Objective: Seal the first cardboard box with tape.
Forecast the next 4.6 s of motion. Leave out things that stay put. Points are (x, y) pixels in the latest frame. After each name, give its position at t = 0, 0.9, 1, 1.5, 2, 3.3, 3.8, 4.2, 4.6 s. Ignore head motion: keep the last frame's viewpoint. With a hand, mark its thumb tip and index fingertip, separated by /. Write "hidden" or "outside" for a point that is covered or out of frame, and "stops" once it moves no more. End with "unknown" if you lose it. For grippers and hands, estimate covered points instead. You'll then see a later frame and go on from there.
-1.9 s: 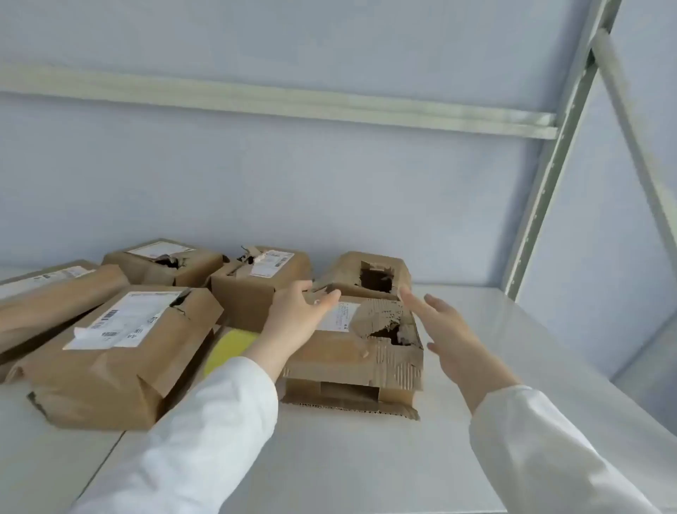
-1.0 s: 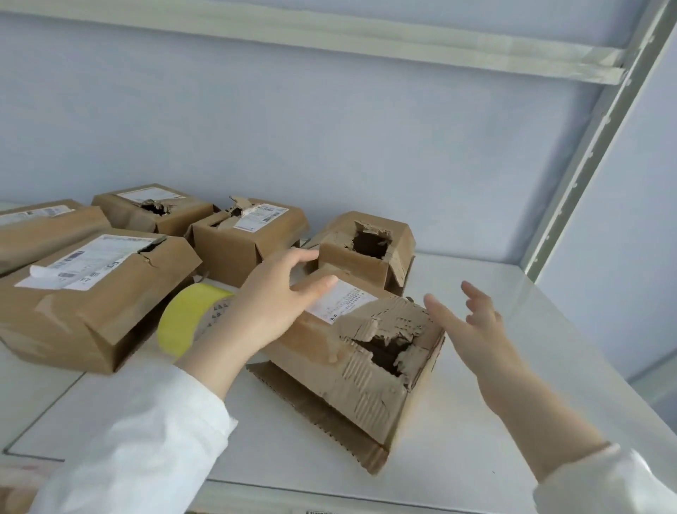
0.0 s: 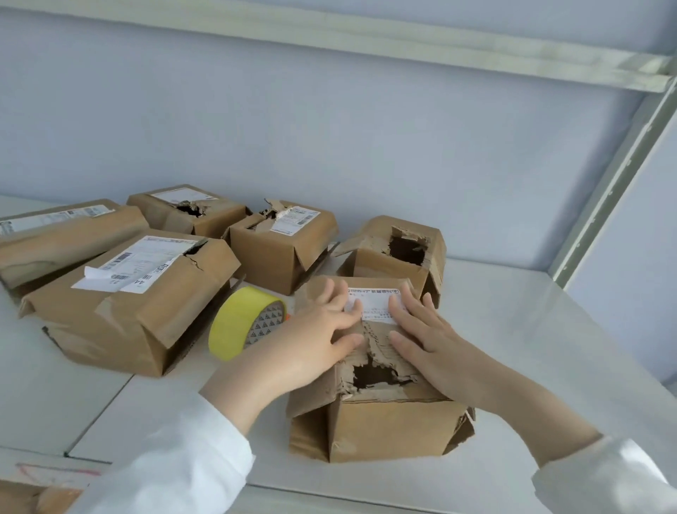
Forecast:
yellowish roll of clear packing tape: (246, 324) (246, 324) (246, 324) (246, 324) (246, 324) (246, 324) (246, 324) (246, 324) (218, 350)
orange carrot-shaped cutter: hidden hidden (289, 320) (289, 320) (289, 320) (289, 320) (289, 320) (289, 320) (253, 304)
left hand: (360, 331)/(366, 292) (371, 315)/(323, 278) (372, 314)/(328, 277) (365, 307)/(329, 273) (351, 332)/(357, 272) (377, 317)/(327, 274) (356, 345)/(331, 333) (263, 270)/(269, 251) (235, 348)/(232, 303)
right hand: (386, 326)/(386, 285) (406, 321)/(413, 296) (409, 331)/(395, 316) (387, 305)/(417, 258) (364, 288)/(364, 264) (398, 327)/(392, 309) (420, 347)/(386, 328) (454, 268)/(464, 248) (271, 285)/(283, 254)

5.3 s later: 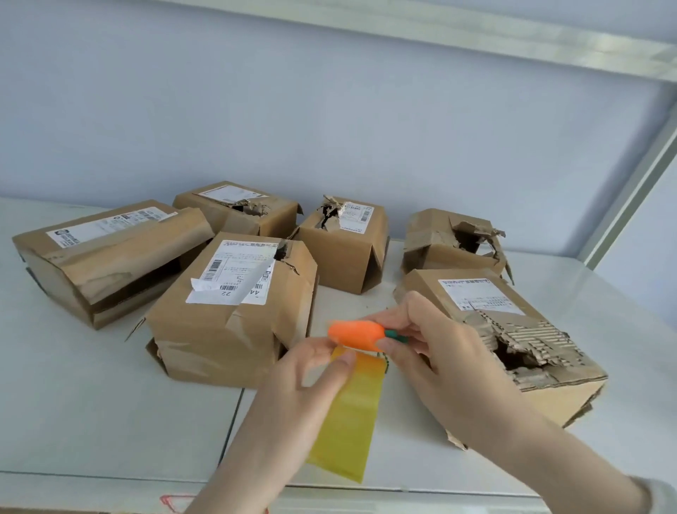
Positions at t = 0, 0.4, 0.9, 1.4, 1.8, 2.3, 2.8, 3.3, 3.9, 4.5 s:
yellowish roll of clear packing tape: (349, 415) (501, 378) outside outside outside outside outside outside outside outside
orange carrot-shaped cutter: (360, 335) (504, 285) outside outside outside outside outside outside (595, 377) (595, 377)
left hand: (369, 340)/(358, 337) (515, 296)/(511, 274) outside outside outside outside outside outside outside outside
right hand: (369, 338)/(376, 338) (579, 302)/(508, 263) outside outside outside outside outside outside (613, 337)/(609, 326) outside/(575, 348)

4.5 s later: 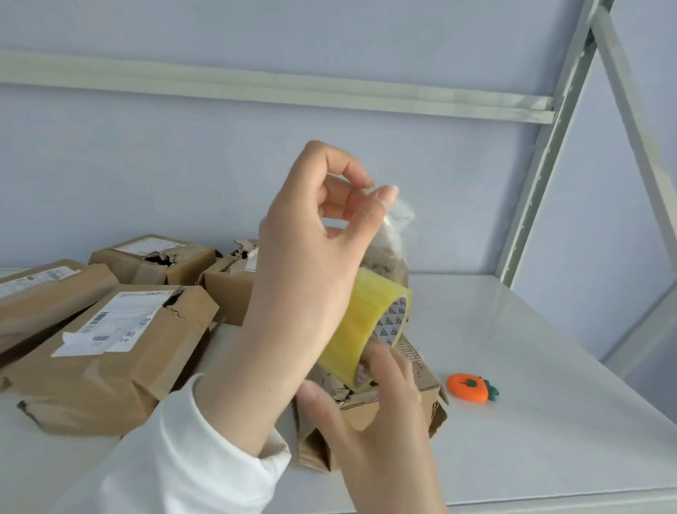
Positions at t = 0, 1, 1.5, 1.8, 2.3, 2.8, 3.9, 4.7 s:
torn cardboard box with white label and exposed corrugation: (397, 397) (397, 397) (397, 397) (397, 397) (397, 397) (397, 397) (397, 397) (350, 333)
yellowish roll of clear packing tape: (365, 326) (369, 423) (400, 487) hidden hidden hidden (367, 482) (354, 417)
left hand: (396, 182)/(373, 181) (340, 213)/(333, 225) (324, 239)/(321, 248) unknown
right hand: (300, 420)/(323, 364) (393, 372)/(386, 425) (397, 442)/(381, 476) unknown

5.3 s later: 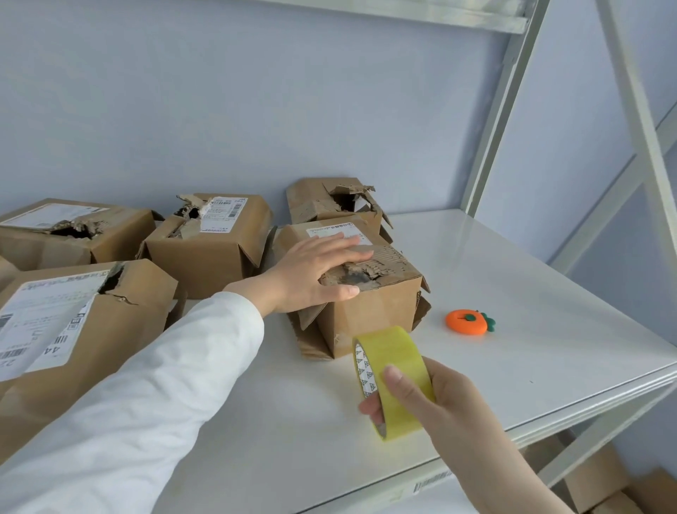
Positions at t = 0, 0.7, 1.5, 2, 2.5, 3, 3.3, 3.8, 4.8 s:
torn cardboard box with white label and exposed corrugation: (354, 286) (358, 285) (368, 285) (366, 286) (363, 277) (372, 277) stops
yellowish roll of clear packing tape: (392, 383) (394, 416) (468, 413) (461, 415) (425, 406) (394, 392) (401, 398) (403, 399) (394, 395)
orange carrot-shaped cutter: (469, 322) (469, 322) (469, 322) (469, 322) (469, 322) (469, 322) (458, 321) (436, 255) (422, 259)
left hand: (357, 288)/(373, 252) (359, 260)/(342, 240) (361, 319)/(352, 259) (359, 313)/(347, 254) (354, 297)/(339, 241) (377, 309)/(368, 329) (386, 327)/(395, 329) (389, 324)/(413, 335) (377, 323)/(395, 331)
right hand: (389, 360)/(368, 378) (377, 373)/(365, 403) (472, 400)/(424, 407) (462, 412)/(421, 415) (401, 383)/(400, 399) (471, 335)/(448, 341) (467, 312)/(461, 306) (441, 257)/(450, 245) (424, 257)/(419, 246)

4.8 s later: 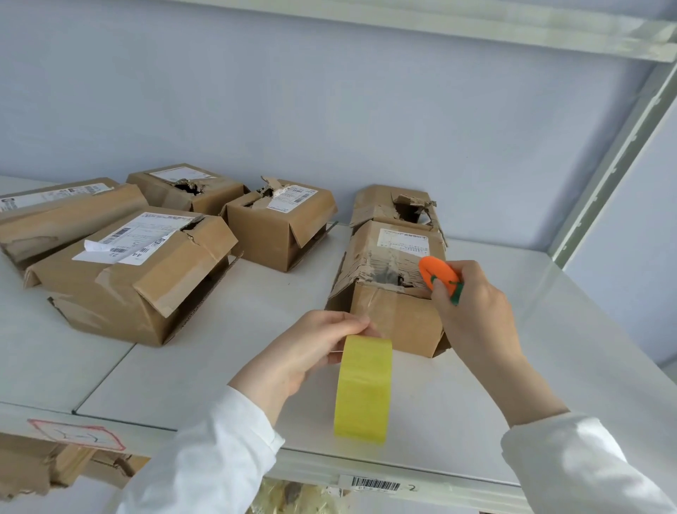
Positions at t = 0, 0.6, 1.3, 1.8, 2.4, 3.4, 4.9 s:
yellowish roll of clear packing tape: (363, 388) (379, 391) (381, 387) (379, 388) (378, 387) (316, 369) (275, 284)
orange carrot-shaped cutter: (440, 277) (394, 309) (407, 312) (431, 310) (432, 282) (341, 287) (292, 283)
left hand: (371, 319)/(384, 332) (372, 314)/(379, 329) (371, 315)/(366, 326) (371, 312)/(369, 323) (370, 311)/(370, 321) (307, 298)/(310, 307) (285, 268)/(292, 241)
right hand: (439, 274)/(442, 264) (375, 315)/(385, 304) (385, 319)/(401, 310) (408, 320)/(421, 311) (401, 292)/(406, 276) (328, 279)/(319, 279) (349, 268)/(349, 251)

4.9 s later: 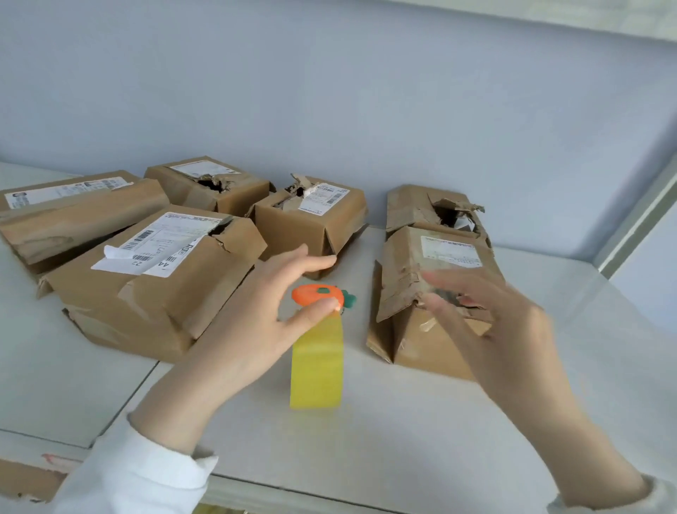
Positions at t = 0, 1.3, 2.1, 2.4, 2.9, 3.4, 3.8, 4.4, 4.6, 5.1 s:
torn cardboard box with white label and exposed corrugation: (436, 299) (474, 328) (480, 329) (487, 330) (487, 331) (489, 330) (494, 330) (499, 303) (487, 379) (469, 389)
left hand: (346, 292)/(349, 256) (450, 258)/(449, 247) (455, 314)/(453, 258) (482, 325)/(475, 292) (503, 333)/(512, 314) (524, 341)/(525, 325) (452, 385)/(414, 261) (446, 237)/(428, 220) (433, 259)/(424, 247) (442, 302)/(425, 260)
right hand: (421, 293)/(417, 272) (527, 331)/(496, 281) (515, 339)/(500, 295) (523, 338)/(510, 292) (546, 342)/(533, 307) (570, 352)/(549, 315) (591, 380)/(608, 271) (650, 306)/(525, 333) (605, 368)/(513, 422) (494, 354)/(472, 287)

